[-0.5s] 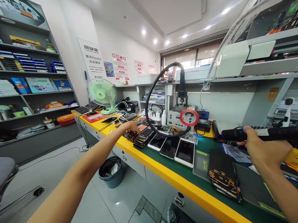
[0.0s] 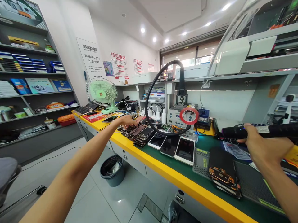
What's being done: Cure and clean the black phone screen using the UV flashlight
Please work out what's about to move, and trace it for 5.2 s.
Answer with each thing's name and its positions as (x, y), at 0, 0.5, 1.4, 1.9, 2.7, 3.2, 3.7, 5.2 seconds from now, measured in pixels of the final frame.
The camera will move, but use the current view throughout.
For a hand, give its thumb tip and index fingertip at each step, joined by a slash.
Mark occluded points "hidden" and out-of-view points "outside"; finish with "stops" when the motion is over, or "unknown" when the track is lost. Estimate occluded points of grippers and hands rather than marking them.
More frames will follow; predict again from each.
black UV flashlight: (258, 131) (263, 131) (271, 131) (248, 128) (224, 152) (222, 150) (223, 147) (206, 158)
black phone screen with copper back: hidden (148, 128) (208, 122) (197, 125) (200, 129) (201, 130) (201, 130) (200, 126)
left hand: (139, 122)/(136, 123) (142, 126)/(155, 130) (201, 118)/(218, 123) (193, 118)/(206, 124) (194, 119)/(210, 128) (195, 120)/(209, 124) (194, 121)/(209, 126) (191, 118)/(209, 128)

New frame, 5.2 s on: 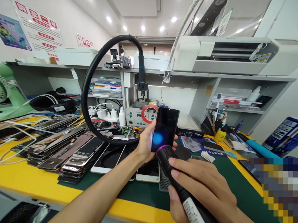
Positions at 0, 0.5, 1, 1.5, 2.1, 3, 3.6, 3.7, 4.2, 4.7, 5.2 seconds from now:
black UV flashlight: (183, 189) (188, 184) (187, 183) (205, 177) (201, 177) (206, 170) (201, 170) (200, 174) (190, 185) (202, 169) (238, 136)
black phone screen with copper back: (165, 129) (165, 130) (164, 128) (164, 130) (165, 130) (171, 132) (170, 130) (168, 129) (161, 129) (161, 130) (168, 139)
left hand: (155, 120)/(175, 132) (155, 119)/(175, 131) (166, 125)/(173, 134) (173, 136)/(173, 133) (161, 118)/(173, 126) (175, 131)/(173, 145) (179, 139)/(171, 144) (174, 133)/(172, 140) (152, 117)/(171, 129) (154, 119)/(169, 127) (167, 126)/(178, 138)
right hand: (177, 184)/(173, 176) (181, 175)/(178, 168) (182, 176)/(179, 169) (194, 165)/(194, 158) (193, 166)/(193, 157) (194, 159)/(200, 151) (191, 161)/(192, 152) (191, 164)/(190, 155) (184, 175)/(176, 167) (183, 151)/(186, 144) (220, 120)/(222, 117)

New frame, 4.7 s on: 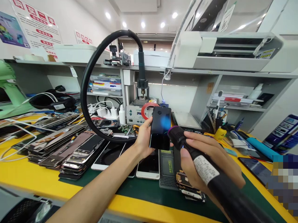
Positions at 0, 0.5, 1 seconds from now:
black UV flashlight: (203, 166) (239, 133) (230, 127)
black phone screen with copper back: (161, 128) (168, 137) (182, 161)
left hand: (154, 117)/(169, 125) (168, 124)/(178, 136) (196, 152)/(178, 140)
right hand: (183, 149)/(186, 141) (221, 118)/(223, 115) (224, 118)/(223, 117)

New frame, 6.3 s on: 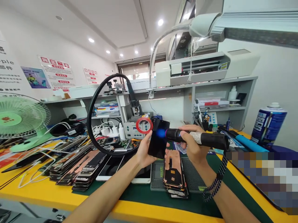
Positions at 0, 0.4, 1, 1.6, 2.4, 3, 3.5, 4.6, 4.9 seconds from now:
black UV flashlight: (197, 138) (198, 140) (194, 145) (208, 138) (209, 134) (213, 127) (211, 128) (183, 146) (179, 148)
black phone screen with brown back: (159, 138) (158, 140) (157, 140) (159, 142) (160, 144) (163, 146) (163, 147) (160, 142) (159, 140)
left hand: (153, 131)/(167, 140) (152, 133)/(166, 139) (150, 134)/(164, 141) (152, 136)/(166, 143) (154, 137)/(167, 146) (157, 139)/(168, 149) (157, 139)/(168, 148) (153, 137)/(163, 143) (152, 135)/(162, 138)
right hand: (183, 131)/(181, 131) (182, 134)/(180, 134) (179, 135)/(178, 134) (191, 130)/(188, 128) (196, 128)/(192, 128) (204, 123)/(201, 126) (198, 124)/(196, 126) (170, 141)/(167, 138) (166, 144)/(163, 142)

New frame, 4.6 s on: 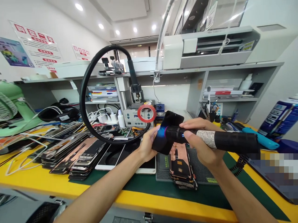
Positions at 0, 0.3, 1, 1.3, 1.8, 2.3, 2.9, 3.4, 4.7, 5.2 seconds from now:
black UV flashlight: (207, 139) (202, 141) (196, 143) (199, 138) (207, 134) (213, 132) (221, 121) (219, 119) (211, 119) (210, 121)
black phone screen with brown back: (168, 132) (166, 130) (162, 127) (161, 127) (161, 127) (161, 128) (158, 129) (178, 155) (179, 161) (183, 161)
left hand: (160, 126)/(171, 134) (159, 124)/(169, 128) (154, 122)/(165, 124) (153, 121)/(164, 124) (153, 122)/(167, 127) (154, 123)/(169, 130) (160, 123)/(165, 128) (194, 154)/(176, 146) (202, 151)/(180, 139) (95, 145)/(96, 145)
right hand: (187, 132)/(185, 128) (181, 136)/(179, 133) (176, 140)/(173, 138) (178, 137)/(177, 137) (187, 126)/(186, 125) (192, 124)/(192, 121) (211, 114)/(209, 115) (212, 115)/(209, 116) (207, 115)/(204, 116) unknown

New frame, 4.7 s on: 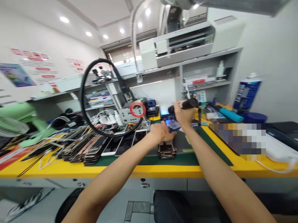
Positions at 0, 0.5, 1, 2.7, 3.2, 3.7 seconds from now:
left hand: (180, 132)/(166, 126) (98, 137)/(99, 137) (90, 149)/(87, 149) (87, 151)/(86, 151) (88, 152)/(86, 152) (88, 150)/(87, 148)

